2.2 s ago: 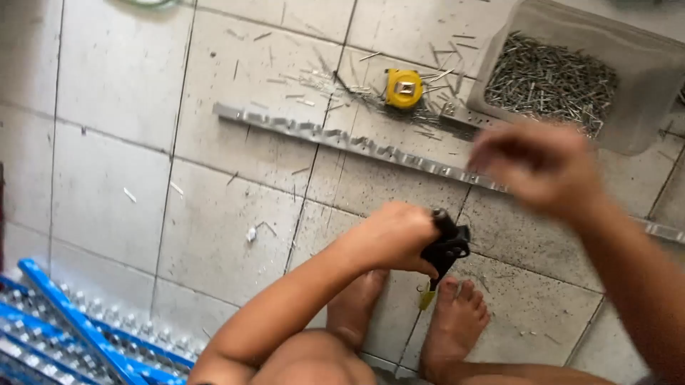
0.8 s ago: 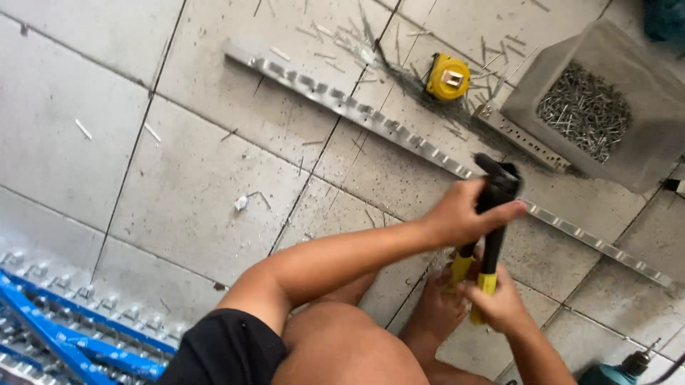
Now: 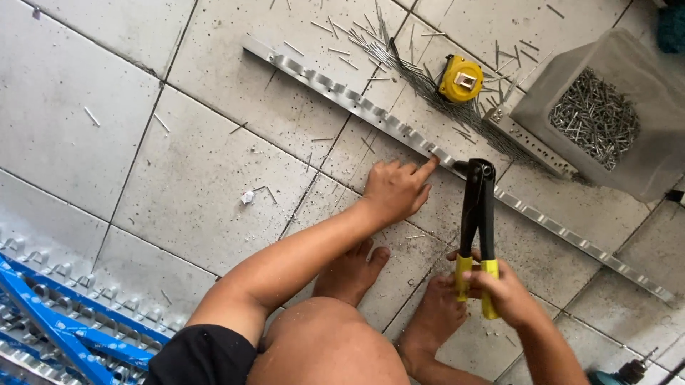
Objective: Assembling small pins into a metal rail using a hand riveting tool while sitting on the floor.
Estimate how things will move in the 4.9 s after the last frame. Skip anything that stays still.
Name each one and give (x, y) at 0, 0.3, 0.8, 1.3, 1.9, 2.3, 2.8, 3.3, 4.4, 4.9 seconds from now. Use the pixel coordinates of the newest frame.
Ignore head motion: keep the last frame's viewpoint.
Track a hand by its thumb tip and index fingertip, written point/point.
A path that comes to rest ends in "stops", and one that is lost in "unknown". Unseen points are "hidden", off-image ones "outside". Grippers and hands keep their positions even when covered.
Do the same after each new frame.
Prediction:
black hand riveter with yellow grips: (477, 225) (470, 226) (480, 219) (478, 227) (489, 226) (480, 213) (485, 216) (507, 225) (455, 273) (456, 265)
long scalloped metal rail: (454, 166) (449, 168) (458, 166) (471, 180) (487, 175) (478, 169) (487, 170) (524, 185) stops
left hand: (427, 182)/(431, 154) (451, 201)/(441, 180) (487, 167)/(492, 197) (479, 188)/(487, 210) (483, 186)/(487, 213) (475, 165)/(491, 198) (481, 170)/(491, 199) (520, 252)/(517, 220) (446, 300)/(446, 268) (444, 291)/(449, 262)
right hand: (467, 277)/(452, 258) (462, 274)/(456, 260) (463, 263)/(473, 261) (464, 284)/(472, 278) (494, 300)/(500, 263) (457, 256)/(463, 257) (468, 264)/(476, 256) (532, 315)/(529, 322) (567, 86)/(575, 63) (561, 93)/(562, 80)

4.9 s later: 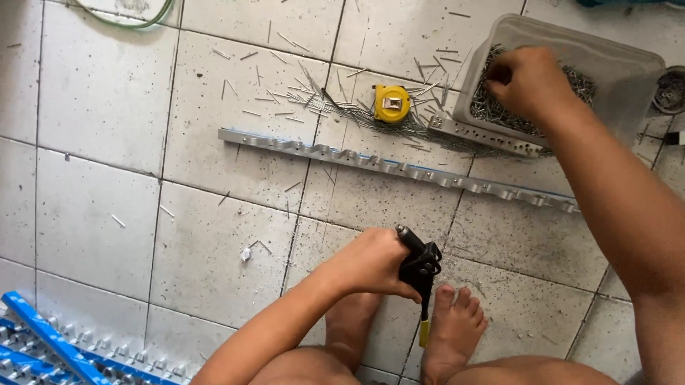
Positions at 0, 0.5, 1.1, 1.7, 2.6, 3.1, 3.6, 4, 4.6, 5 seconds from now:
black hand riveter with yellow grips: (422, 272) (424, 263) (422, 254) (448, 218) (461, 212) (448, 218) (457, 228) (450, 216) (465, 213) (420, 203)
long scalloped metal rail: (452, 181) (452, 181) (452, 181) (428, 177) (414, 177) (423, 172) (447, 177) (455, 175) (470, 177) (471, 176)
left hand: (415, 299)/(414, 269) (408, 287)/(404, 254) (436, 295)/(420, 257) (385, 161)/(384, 156) (382, 160)/(386, 155) (420, 164)/(445, 188) (424, 173)/(453, 196) (414, 169)/(449, 190) (436, 173)/(467, 192) (432, 225)/(426, 198)
right hand: (495, 87)/(492, 74) (464, 151)/(451, 154) (435, 244)/(416, 211) (428, 253)/(446, 261) (455, 245)/(479, 242) (449, 267)/(472, 249) (468, 279)/(485, 241) (455, 268)/(469, 252) (461, 255)/(473, 261) (502, 236)/(512, 246)

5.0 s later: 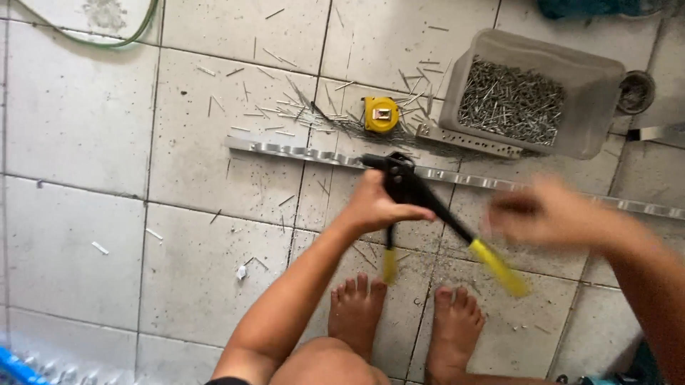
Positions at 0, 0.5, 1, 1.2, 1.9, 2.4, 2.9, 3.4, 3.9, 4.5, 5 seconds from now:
black hand riveter with yellow grips: (415, 198) (397, 242) (431, 248) (427, 249) (445, 192) (433, 196) (435, 195) (439, 194) (442, 206) (442, 211) (444, 207)
long scalloped metal rail: (460, 179) (460, 179) (460, 179) (460, 179) (460, 179) (456, 161) (456, 163) (453, 166) (460, 171) (463, 163) (465, 175)
left hand: (428, 217)/(420, 193) (407, 274)/(391, 246) (414, 269)/(411, 239) (415, 273)/(402, 243) (426, 200)/(397, 163) (378, 150)/(372, 145) (378, 149)/(371, 147) (418, 147)/(452, 165) (413, 165)/(444, 184) (405, 161)/(443, 186) (420, 168)/(460, 197)
right hand: (492, 224)/(500, 232) (486, 103)/(485, 93) (442, 187)/(432, 175) (434, 196)/(410, 180) (428, 237)/(437, 235) (443, 213)/(444, 249) (439, 210)/(439, 240) (443, 235)/(455, 239) (443, 254)/(460, 235) (451, 264)/(459, 227) (445, 247)/(458, 249)

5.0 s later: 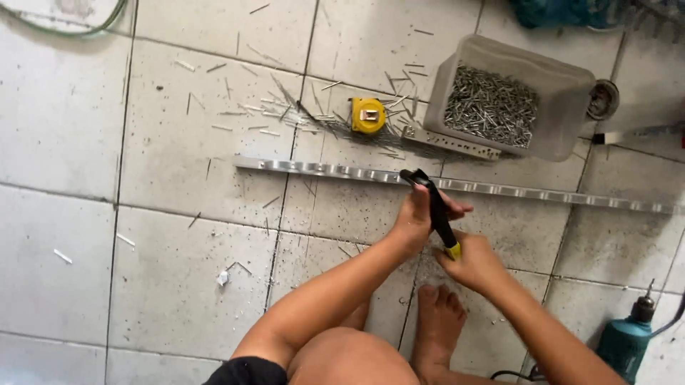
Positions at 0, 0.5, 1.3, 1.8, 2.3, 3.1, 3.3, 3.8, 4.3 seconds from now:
black hand riveter with yellow grips: (439, 216) (407, 232) (426, 255) (429, 256) (432, 192) (421, 197) (421, 193) (417, 213) (425, 215)
long scalloped metal rail: (458, 185) (458, 178) (458, 178) (458, 178) (458, 178) (446, 174) (434, 180) (446, 176) (469, 174)
left hand: (416, 179)/(454, 207) (415, 261)/(409, 223) (404, 273)/(401, 246) (408, 277)/(407, 249) (404, 206)/(373, 187) (348, 149)/(344, 158) (360, 179)/(350, 156) (385, 170)/(412, 189) (383, 170)/(418, 190)
right hand: (439, 254)/(451, 256) (494, 113)/(482, 97) (439, 206)/(432, 193) (431, 215)/(428, 211) (423, 246)/(429, 222) (440, 211)/(447, 234) (440, 200)/(451, 234) (438, 271)/(450, 259) (446, 264)/(446, 241)

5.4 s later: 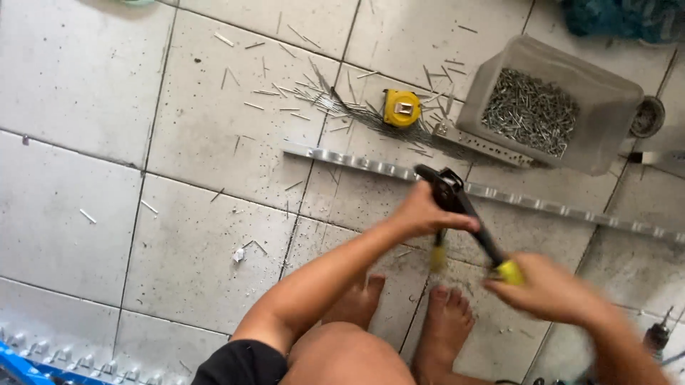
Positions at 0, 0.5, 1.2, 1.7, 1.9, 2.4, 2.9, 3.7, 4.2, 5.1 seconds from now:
black hand riveter with yellow grips: (460, 214) (404, 258) (430, 257) (427, 251) (428, 204) (424, 203) (432, 190) (421, 219) (422, 219) (424, 210)
long scalloped metal rail: (500, 197) (500, 197) (500, 197) (500, 197) (500, 197) (464, 182) (459, 184) (488, 185) (495, 191) (502, 185)
left hand: (473, 226)/(458, 208) (396, 283)/(396, 252) (405, 276)/(412, 249) (405, 266)/(411, 242) (453, 183)/(433, 193) (369, 166)/(367, 145) (411, 210)/(402, 197) (389, 172)/(419, 195) (385, 174)/(420, 195) (388, 165)/(422, 185)
right hand: (492, 289)/(506, 293) (494, 110)/(487, 97) (479, 152)/(472, 153) (437, 219)/(425, 212) (432, 286)/(427, 239) (417, 245)/(428, 243) (434, 237)/(450, 237) (435, 276)/(444, 236) (433, 271)/(444, 242) (424, 254)/(441, 246)

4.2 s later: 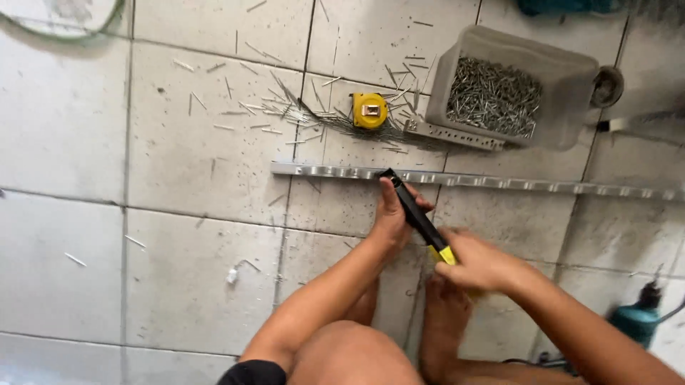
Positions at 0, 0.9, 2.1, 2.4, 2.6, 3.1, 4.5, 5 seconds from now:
black hand riveter with yellow grips: (418, 218) (419, 209) (410, 244) (431, 238) (430, 242) (402, 195) (404, 198) (401, 213)
long scalloped metal rail: (484, 182) (490, 175) (475, 171) (475, 171) (475, 171) (475, 171) (468, 184) (474, 175)
left hand: (376, 180)/(413, 195) (378, 171)/(414, 185) (405, 267)/(399, 239) (413, 259)/(415, 231) (411, 262)/(411, 235) (425, 202)/(411, 195) (379, 166)/(395, 184) (350, 173)/(385, 187)
right hand: (436, 267)/(443, 237) (426, 251)/(441, 241) (470, 91)/(465, 80) (432, 189)/(420, 186) (429, 188)/(419, 185) (446, 238)/(415, 201) (425, 249)/(432, 232) (414, 261)/(424, 235)

